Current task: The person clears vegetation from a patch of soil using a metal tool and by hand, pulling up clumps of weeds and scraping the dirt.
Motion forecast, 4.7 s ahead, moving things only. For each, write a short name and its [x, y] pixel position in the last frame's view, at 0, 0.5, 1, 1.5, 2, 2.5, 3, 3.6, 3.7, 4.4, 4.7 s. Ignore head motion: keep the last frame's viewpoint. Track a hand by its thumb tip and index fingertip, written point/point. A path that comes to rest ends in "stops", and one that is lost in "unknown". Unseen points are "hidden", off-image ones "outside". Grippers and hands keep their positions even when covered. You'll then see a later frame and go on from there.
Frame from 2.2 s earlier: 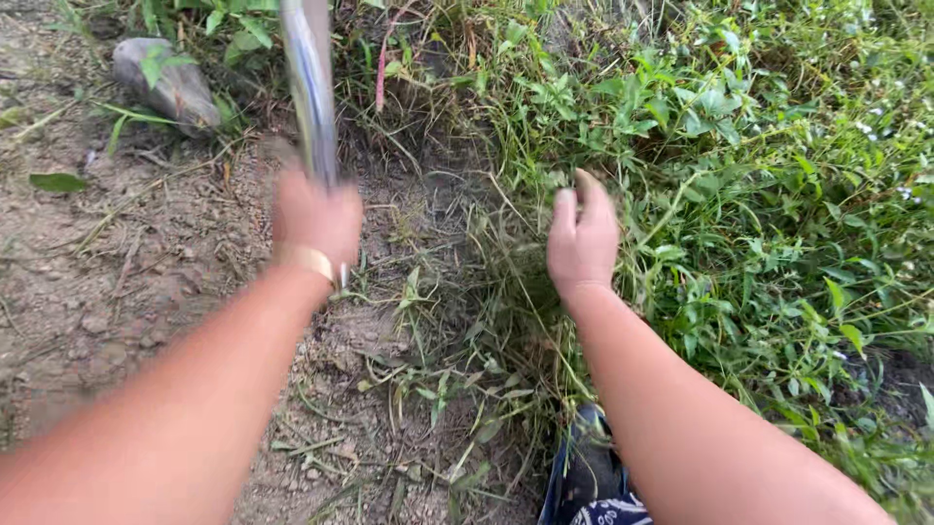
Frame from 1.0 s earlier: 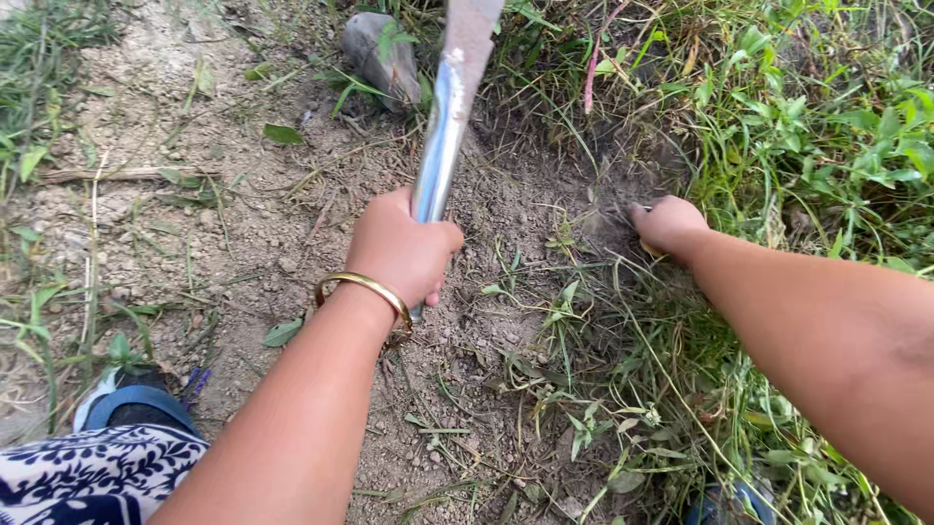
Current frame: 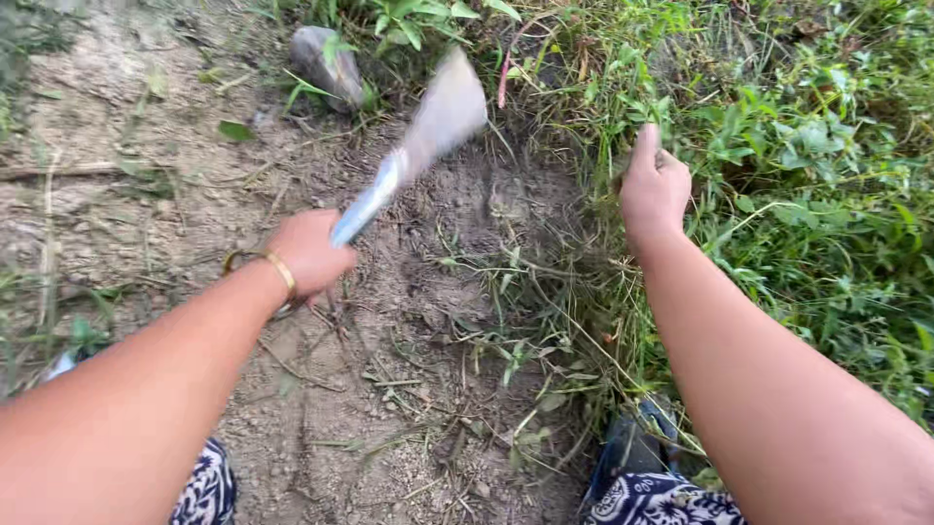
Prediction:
metal weeding blade with tubular handle: [394, 171] [307, 156] [327, 156] [369, 206] [345, 295] [261, 275] [329, 374] [296, 367] [295, 366] [279, 376] [266, 381]
large bunch of loose weeds: [591, 299] [545, 328] [561, 309] [537, 343] [514, 367] [492, 328] [506, 340] [460, 334] [511, 292] [493, 294] [484, 261]
left hand: [340, 265]/[336, 258] [293, 296]/[290, 288] [297, 289]/[290, 279] [316, 326]/[312, 309] [279, 414]/[279, 408] [238, 438]/[222, 443] [292, 449]/[292, 474] [258, 467]/[262, 464] [256, 468]/[263, 464] [252, 466]/[251, 472] [225, 454]/[218, 475]
right hand: [625, 137]/[617, 171] [505, 269]/[499, 266] [579, 248]/[577, 258] [528, 240]/[518, 231] [467, 338]/[483, 302] [481, 291]/[478, 293] [474, 305]/[467, 287] [463, 274]/[461, 280] [505, 244]/[503, 249] [466, 253]/[471, 251] [470, 240]/[483, 243]

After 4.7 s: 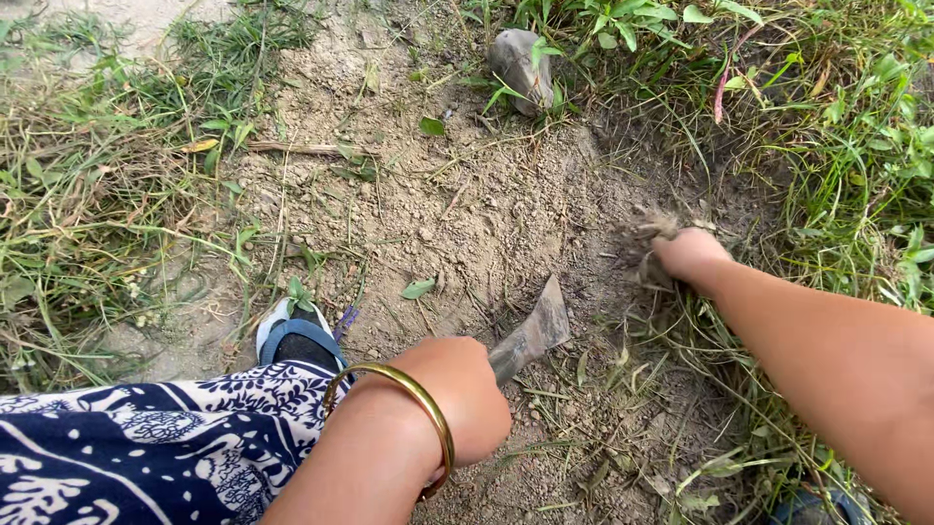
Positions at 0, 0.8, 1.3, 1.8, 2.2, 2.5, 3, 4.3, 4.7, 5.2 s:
metal weeding blade with tubular handle: [511, 354] [553, 264] [528, 249] [534, 239] [576, 240] [587, 258] [620, 267] [445, 266] [499, 266] [796, 300]
large bunch of loose weeds: [671, 277] [626, 246] [633, 231] [683, 303] [639, 410] [857, 259] [751, 302] outside hidden hidden
left hand: [477, 411]/[459, 426] [573, 313]/[580, 321] [548, 291]/[556, 303] [553, 278]/[560, 295] [596, 281]/[605, 292] [604, 289]/[607, 304] [633, 307]/[640, 325] [476, 305]/[485, 304] [568, 280]/[579, 277] [906, 338]/[881, 345]
right hand: [657, 252]/[668, 257] [603, 204]/[597, 175] [595, 174]/[614, 171] [645, 307]/[683, 255] [675, 397]/[621, 356] [866, 248]/[886, 216] [763, 306]/[794, 293] unknown

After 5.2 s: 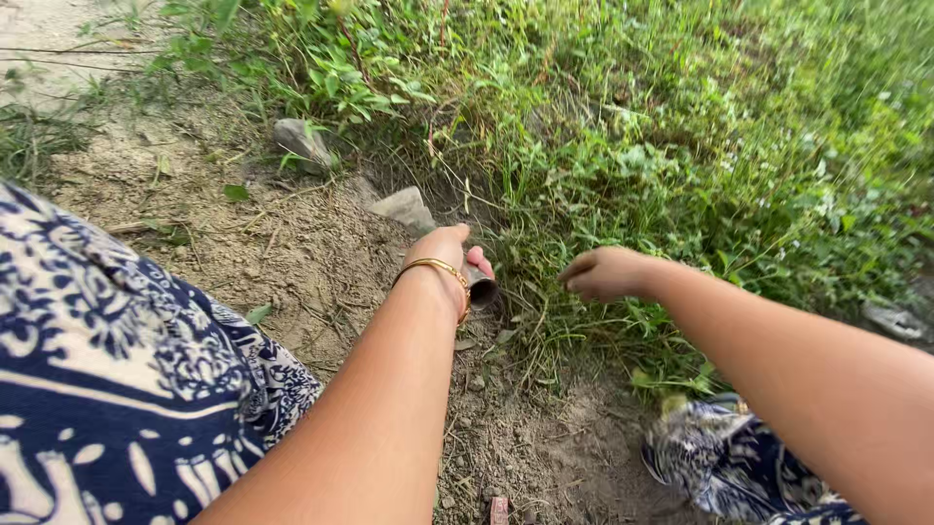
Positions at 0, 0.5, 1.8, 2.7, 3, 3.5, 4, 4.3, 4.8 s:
metal weeding blade with tubular handle: [426, 230] [417, 315] [429, 251] [359, 274] [369, 269] [371, 274] [367, 275] stops
grass tuft with soil-covered roots: hidden [515, 279] [515, 279] [515, 279] [488, 277] [485, 278] [490, 291] [470, 277] [442, 334]
left hand: [469, 230]/[469, 240] [420, 364]/[412, 376] [411, 307]/[390, 306] [362, 356]/[357, 348] [365, 350]/[359, 349] [366, 350]/[358, 345] [366, 349]/[357, 351] [364, 346]/[356, 345] [354, 351]/[349, 350]
right hand: [573, 287]/[561, 282] [496, 327]/[462, 291] [545, 227]/[545, 208] [490, 328]/[487, 305] [485, 308]/[485, 307] [473, 305]/[489, 300] [490, 312]/[495, 309] [473, 306]/[479, 309] [432, 341]/[437, 348]

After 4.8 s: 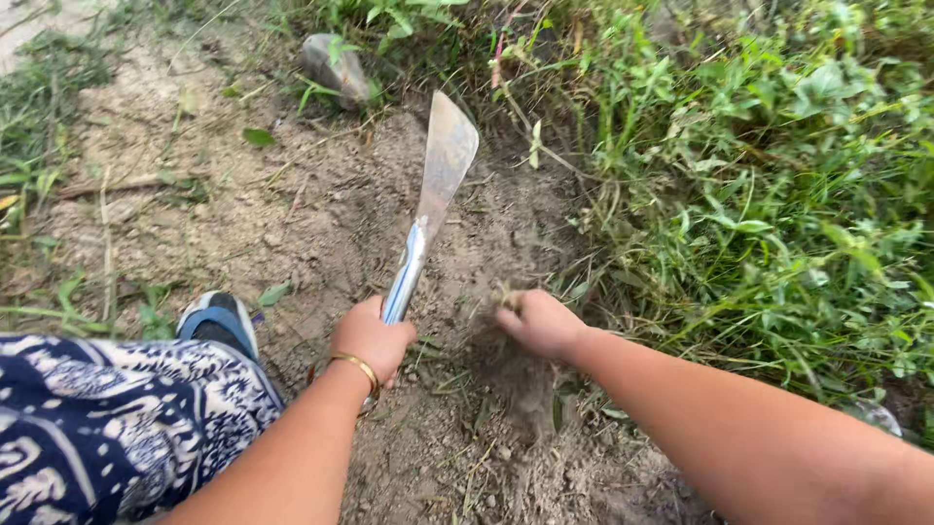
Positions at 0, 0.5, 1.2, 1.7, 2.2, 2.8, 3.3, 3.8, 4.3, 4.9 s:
metal weeding blade with tubular handle: [420, 230] [378, 47] [444, 350] [448, 309] [419, 120] [483, 187] [389, 90] [440, 220] [449, 204] [483, 189]
grass tuft with soil-covered roots: [518, 328] [654, 257] [623, 262] [623, 267] [623, 279] [626, 279] [610, 277] [589, 279] [594, 295] [627, 301]
left hand: [407, 328]/[401, 325] [411, 216]/[396, 206] [411, 424]/[392, 394] [408, 396]/[403, 372] [449, 263]/[434, 252] [476, 280]/[453, 257] [456, 227]/[435, 213] [455, 333]/[445, 327] [461, 309]/[451, 297] [482, 288]/[470, 279]
right hand: [501, 315]/[506, 321] [686, 232]/[679, 258] [621, 215]/[624, 223] [622, 237]/[623, 236] [640, 253]/[653, 255] [639, 246]/[636, 255] [594, 266]/[617, 253] [545, 324]/[518, 290] [573, 294]/[584, 290] [621, 277]/[626, 288]

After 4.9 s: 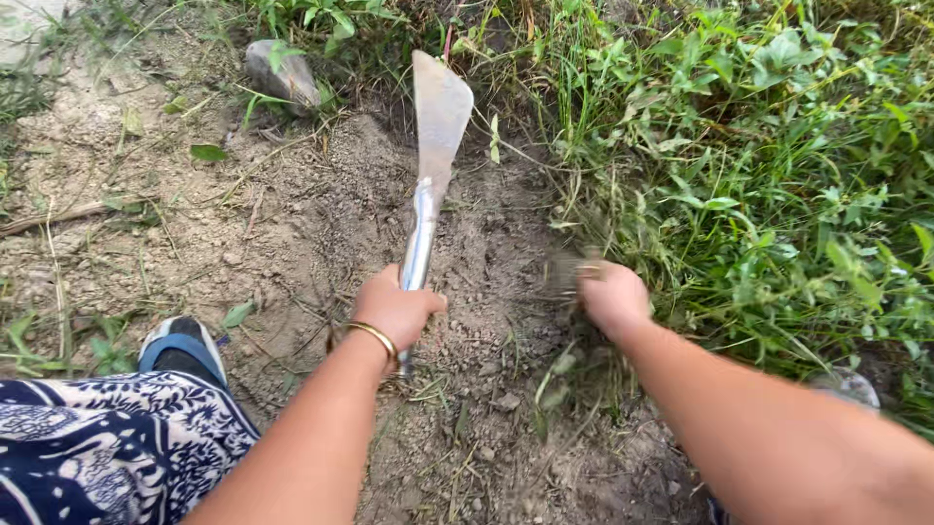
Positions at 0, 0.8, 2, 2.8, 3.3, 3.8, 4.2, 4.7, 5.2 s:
metal weeding blade with tubular handle: [428, 197] outside [463, 292] [331, 32] [451, 192] [440, 176] [442, 183] [413, 130] [476, 233]
grass tuft with soil-covered roots: [591, 299] [922, 57] hidden hidden hidden hidden hidden hidden hidden
clump of long grass and leafy weeds: hidden [633, 273] [620, 282] [628, 286] [621, 267] [602, 274] [620, 259] [681, 316] [607, 310]
left hand: [435, 300]/[423, 292] [405, 15]/[431, 90] [461, 351]/[441, 355] [414, 126]/[402, 122] [466, 290]/[454, 285] [461, 266]/[453, 260] [458, 269]/[450, 263] [428, 191]/[418, 214] [472, 254]/[446, 293]
right hand: [584, 275]/[590, 285] outside [619, 260]/[626, 257] [629, 279]/[645, 272] [560, 244]/[543, 202] [587, 248]/[591, 249] [623, 233]/[623, 248] [751, 297]/[745, 315] [611, 304]/[598, 301]

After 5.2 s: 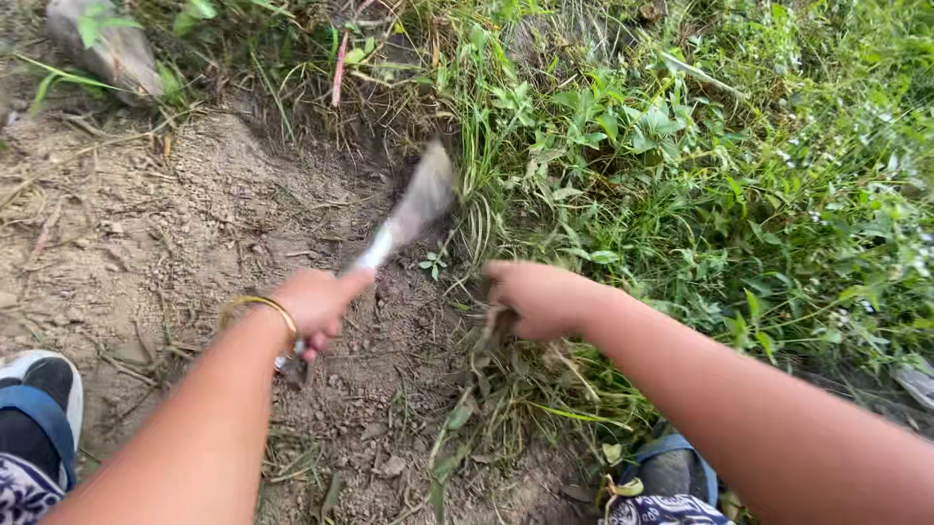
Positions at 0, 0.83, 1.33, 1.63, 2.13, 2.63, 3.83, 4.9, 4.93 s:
metal weeding blade with tubular handle: [379, 248] [380, 112] [431, 260] [384, 25] [409, 15] [365, 12] [369, 27] [340, 69] [379, 131]
clump of long grass and leafy weeds: [518, 343] [522, 242] [530, 243] [526, 247] [549, 253] [553, 226] [577, 241] stops
left hand: [373, 272]/[341, 317] [392, 179]/[381, 210] [427, 262]/[400, 271] [419, 46]/[409, 87] [438, 69]/[411, 96] [395, 49]/[384, 96] [415, 122]/[392, 97] [366, 160]/[339, 127] [372, 213]/[352, 196]
right hand: [522, 329]/[510, 325] [506, 201]/[508, 220] [511, 205]/[519, 223] [513, 207]/[520, 226] [546, 222]/[550, 238] [556, 228]/[569, 214] [572, 238]/[578, 235] [565, 241]/[568, 235] [567, 240]/[569, 234]

